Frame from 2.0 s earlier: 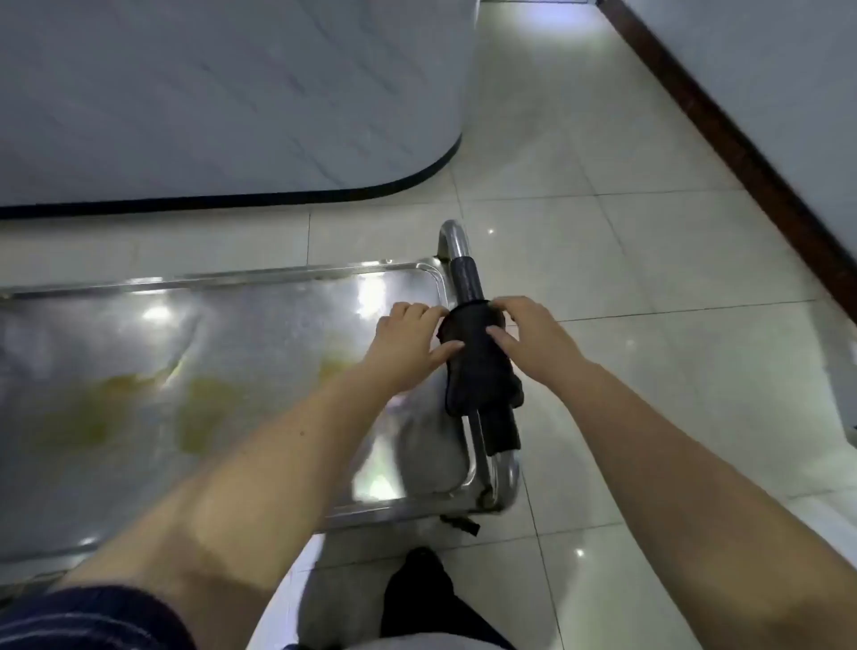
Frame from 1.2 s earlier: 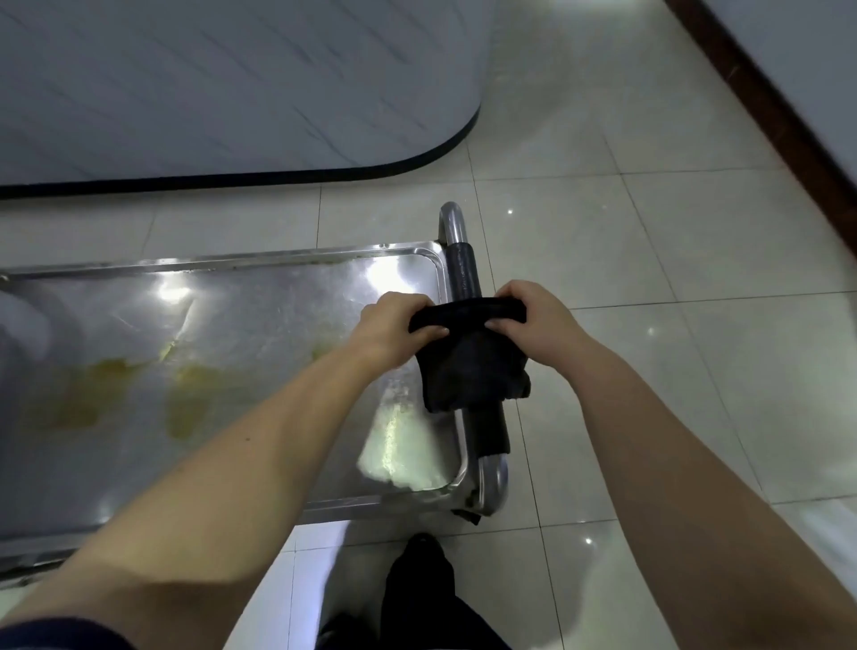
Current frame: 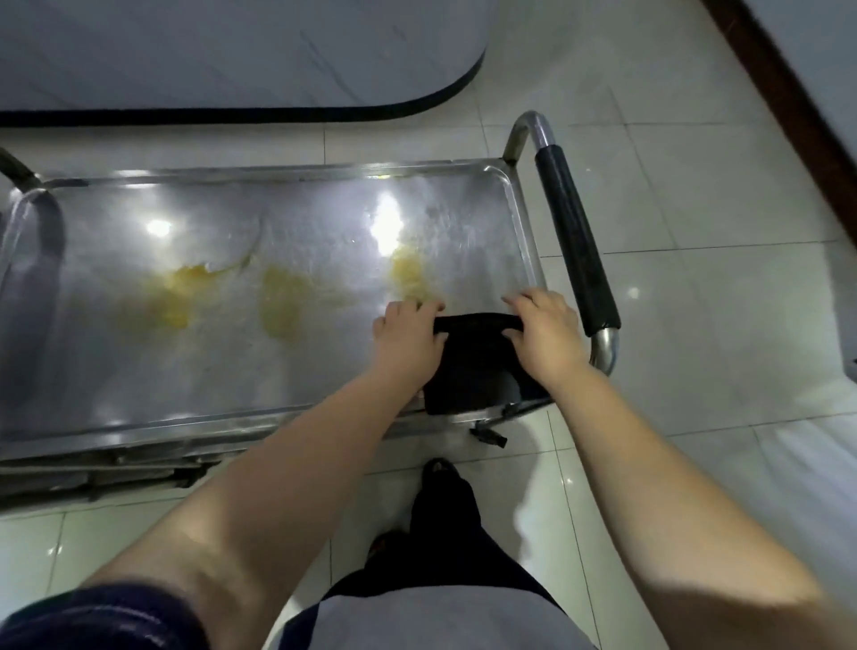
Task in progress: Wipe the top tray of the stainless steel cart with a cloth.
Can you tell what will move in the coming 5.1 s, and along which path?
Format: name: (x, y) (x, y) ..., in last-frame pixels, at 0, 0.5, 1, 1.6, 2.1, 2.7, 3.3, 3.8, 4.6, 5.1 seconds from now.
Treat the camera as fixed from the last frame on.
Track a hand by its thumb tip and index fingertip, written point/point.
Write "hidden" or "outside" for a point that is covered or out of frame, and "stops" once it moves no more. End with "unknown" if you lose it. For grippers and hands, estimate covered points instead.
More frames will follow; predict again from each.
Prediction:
black cleaning cloth: (479, 363) (479, 356) (479, 356) (450, 216) (478, 293) (400, 202) (402, 207) (457, 196) (419, 203) (481, 230)
left hand: (443, 327)/(439, 304) (368, 286)/(363, 260) (368, 261)/(359, 233) (368, 262)/(359, 232) (368, 260)/(359, 229) (362, 262)/(348, 225) (359, 256)/(332, 224) (304, 235)/(289, 206) stops
right hand: (505, 328)/(507, 298) (455, 366)/(462, 324) (446, 374)/(457, 327) (416, 231)/(429, 197) (444, 304)/(458, 263) (367, 216)/(374, 180) (369, 220)/(378, 183) (418, 204)/(435, 175) (379, 212)/(394, 181) (439, 226)/(466, 205)

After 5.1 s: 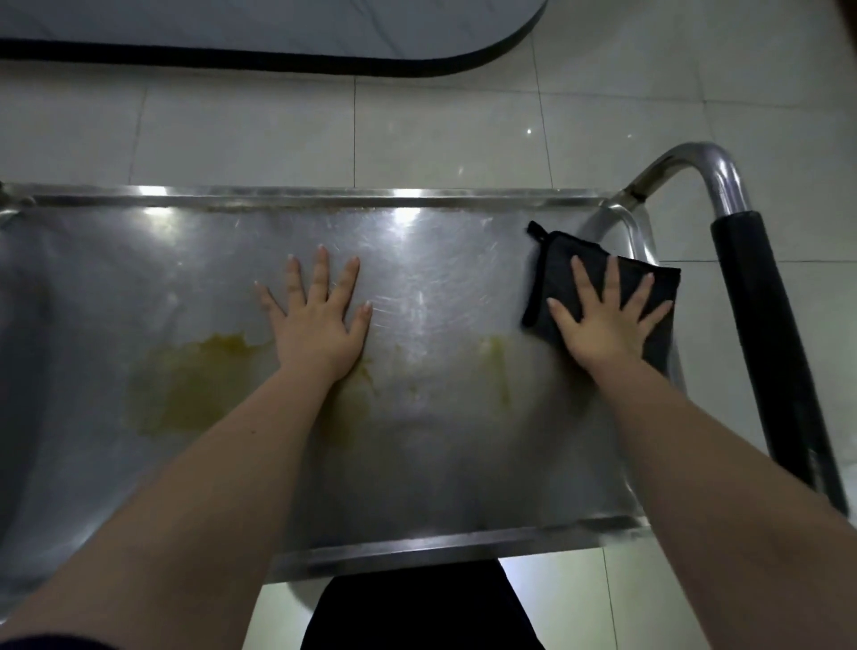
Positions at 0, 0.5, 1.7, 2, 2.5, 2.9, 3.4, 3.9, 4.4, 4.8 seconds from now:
black cleaning cloth: (603, 303) (604, 334) (563, 417) (451, 452) (621, 463) (389, 482) (385, 479) (351, 430) (293, 243) (369, 253)
left hand: (365, 301)/(348, 257) (362, 300)/(349, 258) (365, 300)/(352, 258) (363, 298)/(350, 257) (364, 299)/(351, 258) (341, 303)/(337, 262) (224, 353)/(217, 307) (191, 313)/(182, 270) stops
right hand: (549, 297)/(580, 261) (556, 335)/(582, 291) (517, 430)/(541, 372) (404, 484)/(414, 414) (568, 471)/(595, 414) (338, 512)/(352, 441) (332, 503)/(352, 436) (291, 457)/(312, 392) (230, 259)/(262, 210) (308, 258)/(343, 212)

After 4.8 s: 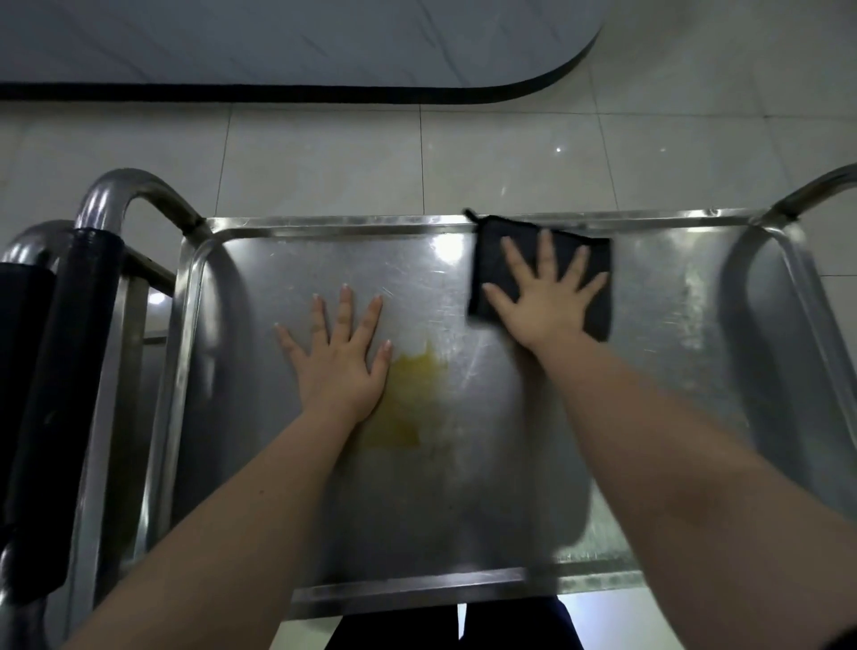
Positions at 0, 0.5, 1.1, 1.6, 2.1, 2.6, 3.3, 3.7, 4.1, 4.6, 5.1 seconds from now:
black cleaning cloth: (541, 279) (627, 276) (626, 332) (642, 378) (572, 403) (443, 454) (454, 478) (476, 503) (651, 509) (468, 497) (434, 509)
right hand: (483, 284)/(509, 241) (572, 270)/(603, 239) (571, 324)/(602, 286) (590, 378)/(617, 332) (523, 417)/(543, 360) (396, 489)/(399, 421) (418, 511)/(416, 444) (428, 550)/(430, 472) (591, 525)/(603, 459) (433, 535)/(428, 465) (391, 556)/(392, 478)

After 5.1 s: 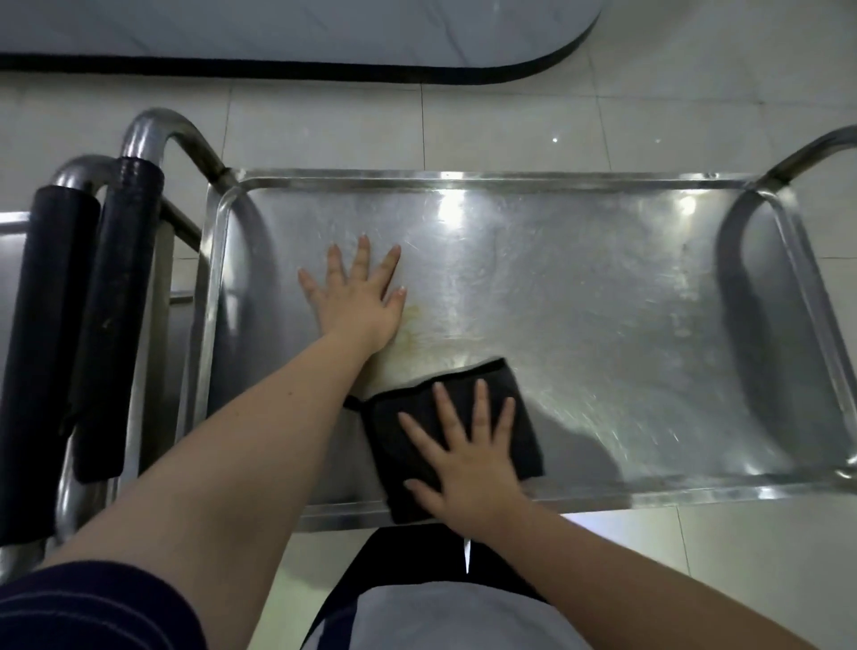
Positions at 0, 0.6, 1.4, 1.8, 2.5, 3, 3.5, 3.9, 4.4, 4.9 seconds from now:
black cleaning cloth: (450, 437) (423, 433) (379, 323) (367, 235) (390, 316) (393, 319) (388, 330) (414, 309) (411, 387) (394, 444)
left hand: (402, 282)/(392, 244) (467, 413)/(448, 359) (439, 317)/(412, 268) (425, 232)/(398, 188) (453, 320)/(427, 268) (458, 329)/(434, 276) (453, 333)/(425, 279) (480, 322)/(459, 269) (479, 386)/(446, 330) (465, 440)/(431, 381)
right hand: (410, 478)/(410, 410) (480, 347)/(481, 302) (458, 277)/(463, 234) (455, 281)/(457, 240) (471, 263)/(479, 219) (472, 259)/(477, 219) (495, 294)/(498, 254) (499, 301)/(500, 263) (506, 323)/(506, 284) (513, 350)/(511, 308)

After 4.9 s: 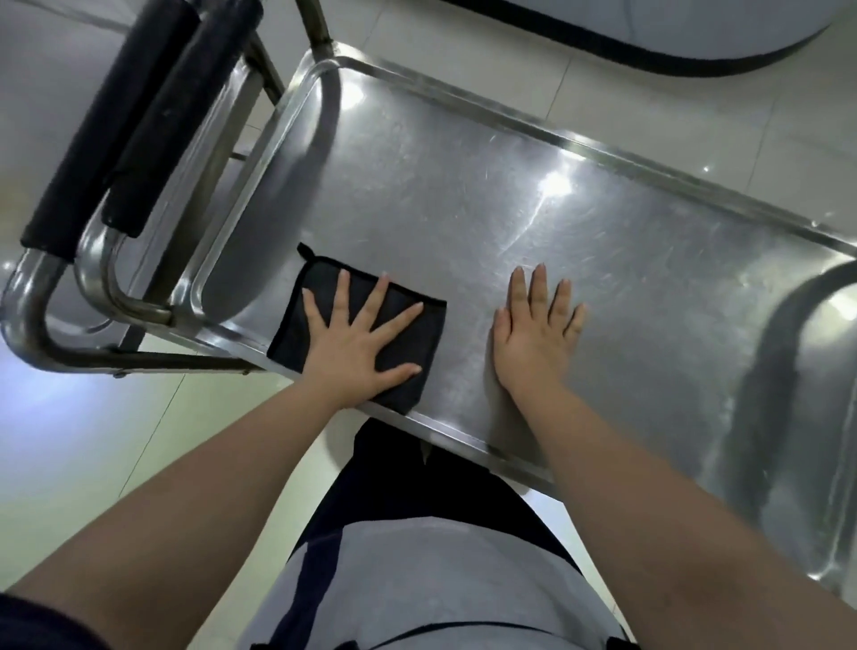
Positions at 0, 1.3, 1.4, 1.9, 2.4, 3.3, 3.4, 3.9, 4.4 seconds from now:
black cleaning cloth: (358, 334) (371, 112) (364, 120) (306, 227) (373, 116) (462, 162) (479, 178) (399, 201) (311, 229)
left hand: (419, 361)/(415, 299) (426, 125)/(422, 73) (414, 141)/(412, 92) (361, 257)/(361, 199) (426, 140)/(424, 88) (522, 186)/(511, 132) (536, 211)/(531, 155) (454, 236)/(451, 177) (374, 252)/(361, 196)
right hand: (505, 309)/(523, 271) (441, 226)/(467, 188) (440, 228)/(466, 192) (443, 228)/(468, 191) (523, 256)/(558, 228) (525, 262)/(568, 234) (525, 263)/(564, 233) (507, 271)/(538, 238) (506, 268)/(537, 235)

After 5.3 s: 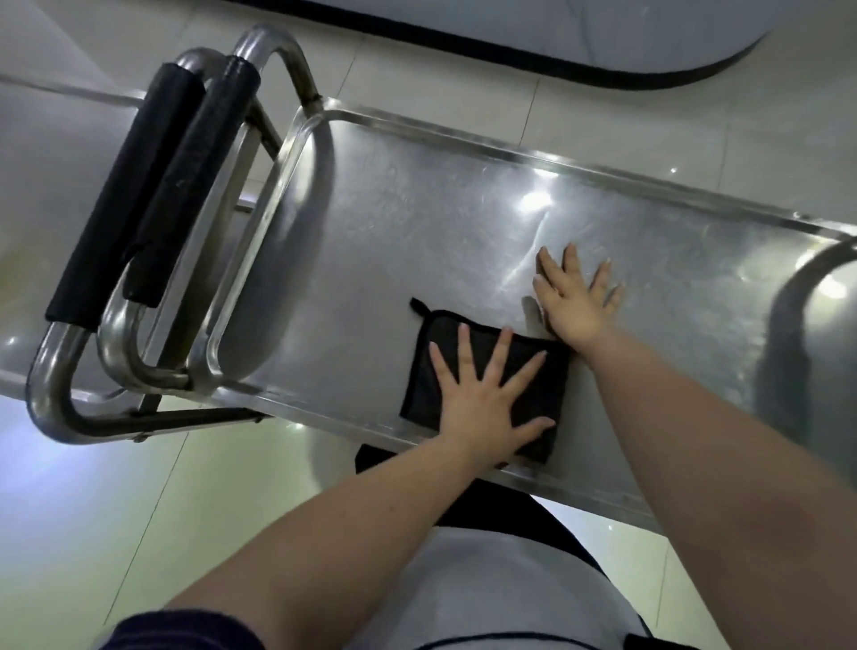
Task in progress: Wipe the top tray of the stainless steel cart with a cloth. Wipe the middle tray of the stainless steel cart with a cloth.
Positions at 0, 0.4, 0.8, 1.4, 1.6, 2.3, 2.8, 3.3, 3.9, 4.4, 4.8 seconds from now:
black cleaning cloth: (485, 386) (494, 381) (585, 336) (523, 387) (695, 435) (651, 434) (779, 498) (602, 457) (604, 464) (668, 571) outside
left hand: (547, 420)/(533, 354) (424, 278)/(419, 241) (450, 279)/(452, 240) (446, 277)/(451, 238) (448, 277)/(453, 239) (513, 371)/(521, 326) (537, 408)/(537, 364) (537, 481)/(551, 448) (569, 507)/(570, 444) (626, 500)/(618, 484) (547, 635)/(547, 616)
right hand: (533, 282)/(541, 252) (462, 347)/(470, 310) (537, 331)/(552, 292) (476, 396)/(479, 353) (647, 406)/(679, 382) (596, 432)/(612, 384) (714, 484)/(729, 435) (583, 513)/(588, 468) (676, 503)/(654, 489) (804, 606)/(774, 574) outside

